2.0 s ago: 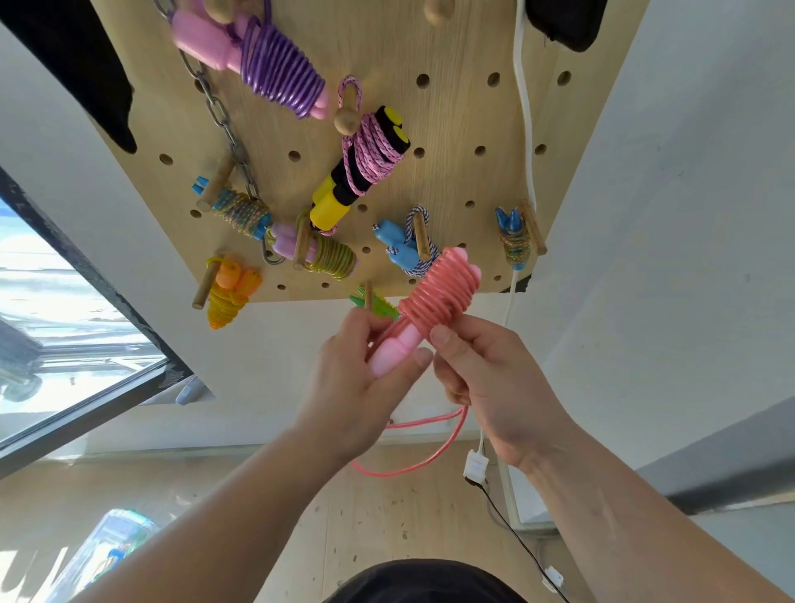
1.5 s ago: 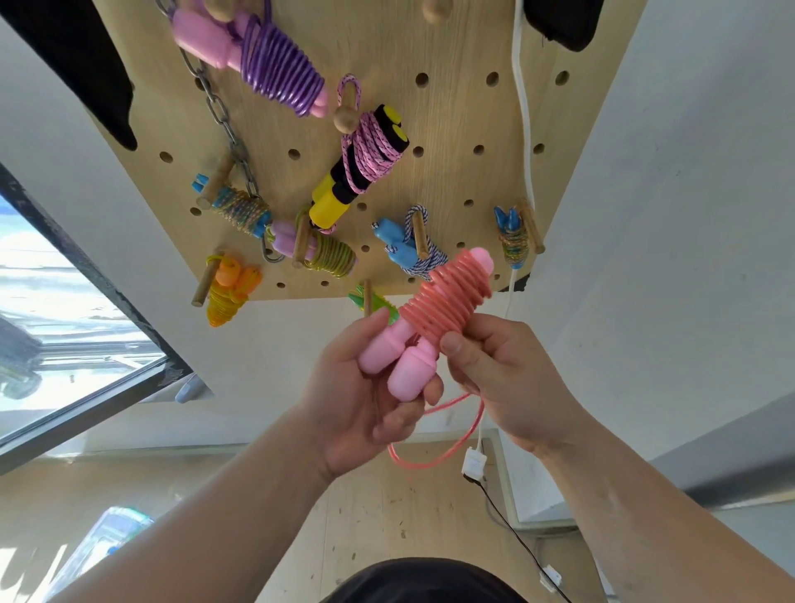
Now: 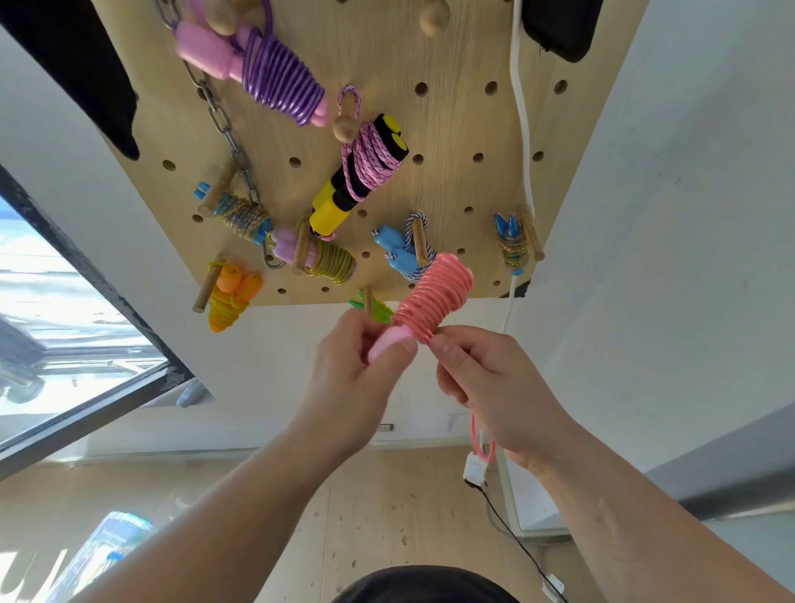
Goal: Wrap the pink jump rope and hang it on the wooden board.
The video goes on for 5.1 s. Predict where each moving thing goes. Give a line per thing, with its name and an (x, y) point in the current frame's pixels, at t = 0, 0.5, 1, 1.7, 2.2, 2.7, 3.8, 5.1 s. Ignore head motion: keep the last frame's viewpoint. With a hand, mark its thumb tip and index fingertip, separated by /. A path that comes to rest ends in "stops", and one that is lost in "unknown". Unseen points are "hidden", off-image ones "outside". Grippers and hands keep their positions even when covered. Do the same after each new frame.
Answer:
pink jump rope: (422, 310) (441, 334) (433, 341) (433, 347) (428, 379) (395, 383) (374, 416) (436, 394)
left hand: (415, 336)/(393, 344) (398, 315)/(406, 360) (435, 389)/(388, 356) (434, 342)/(420, 399) (430, 362)/(430, 357) (399, 341)/(392, 373) (425, 397)/(412, 386) (442, 391)/(438, 373)
right hand: (433, 337)/(425, 365) (440, 336)/(446, 378) (421, 349)/(440, 388) (437, 324)/(439, 397) (428, 369)/(419, 416) (421, 394)/(431, 414) (420, 393)/(432, 367) (446, 372)/(444, 365)

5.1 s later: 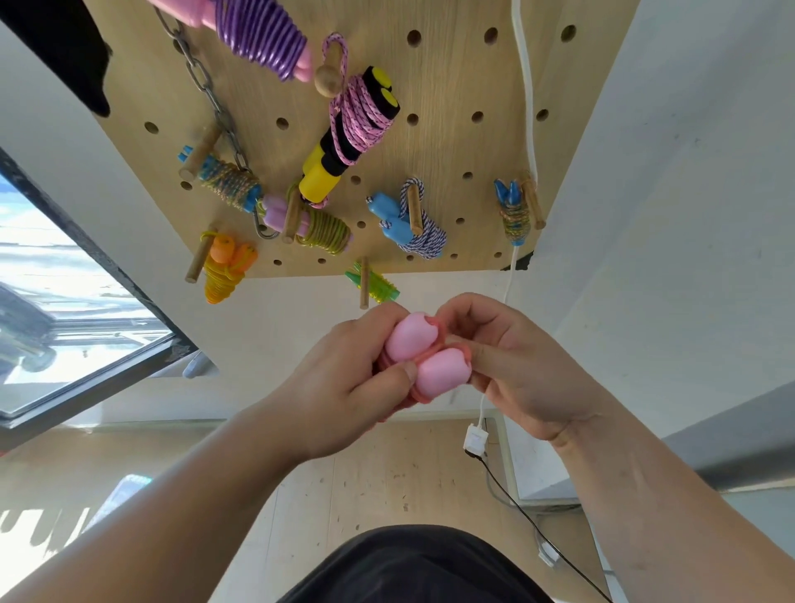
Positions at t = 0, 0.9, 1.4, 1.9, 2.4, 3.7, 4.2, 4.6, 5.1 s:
pink jump rope: (420, 364) (417, 367) (418, 385) (417, 386) (412, 386) (435, 343) (441, 270) (423, 129) (428, 30)
left hand: (425, 361)/(425, 343) (405, 326)/(414, 339) (423, 349)/(420, 354) (422, 334)/(419, 351) (408, 308)/(417, 337) (418, 290)/(430, 300) (419, 215)/(420, 224) (378, 69)/(404, 68) outside
right hand: (431, 341)/(429, 334) (424, 332)/(427, 338) (417, 376)/(422, 367) (410, 364)/(437, 357) (412, 342)/(422, 319) (410, 339)/(442, 256) (442, 252)/(443, 254) (425, 63)/(422, 65) outside

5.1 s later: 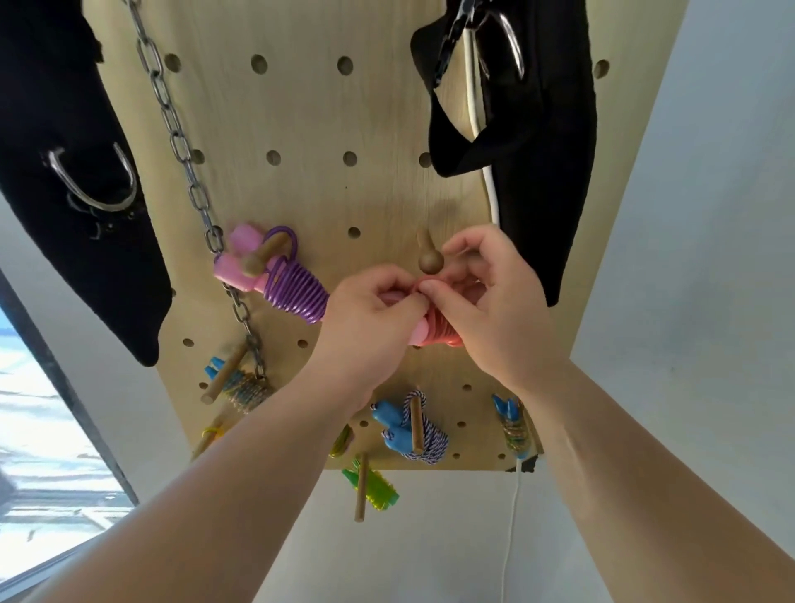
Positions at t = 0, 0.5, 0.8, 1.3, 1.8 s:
pink jump rope: (430, 326) (442, 314) (438, 302) (428, 311) (424, 294)
left hand: (423, 294)/(434, 295) (424, 278)/(429, 283) (413, 267)/(423, 270) (401, 256)/(403, 268) (404, 244)/(406, 251)
right hand: (424, 283)/(431, 260) (448, 269)/(453, 256) (440, 260)/(440, 248) (433, 252)/(428, 259) (432, 241)/(430, 246)

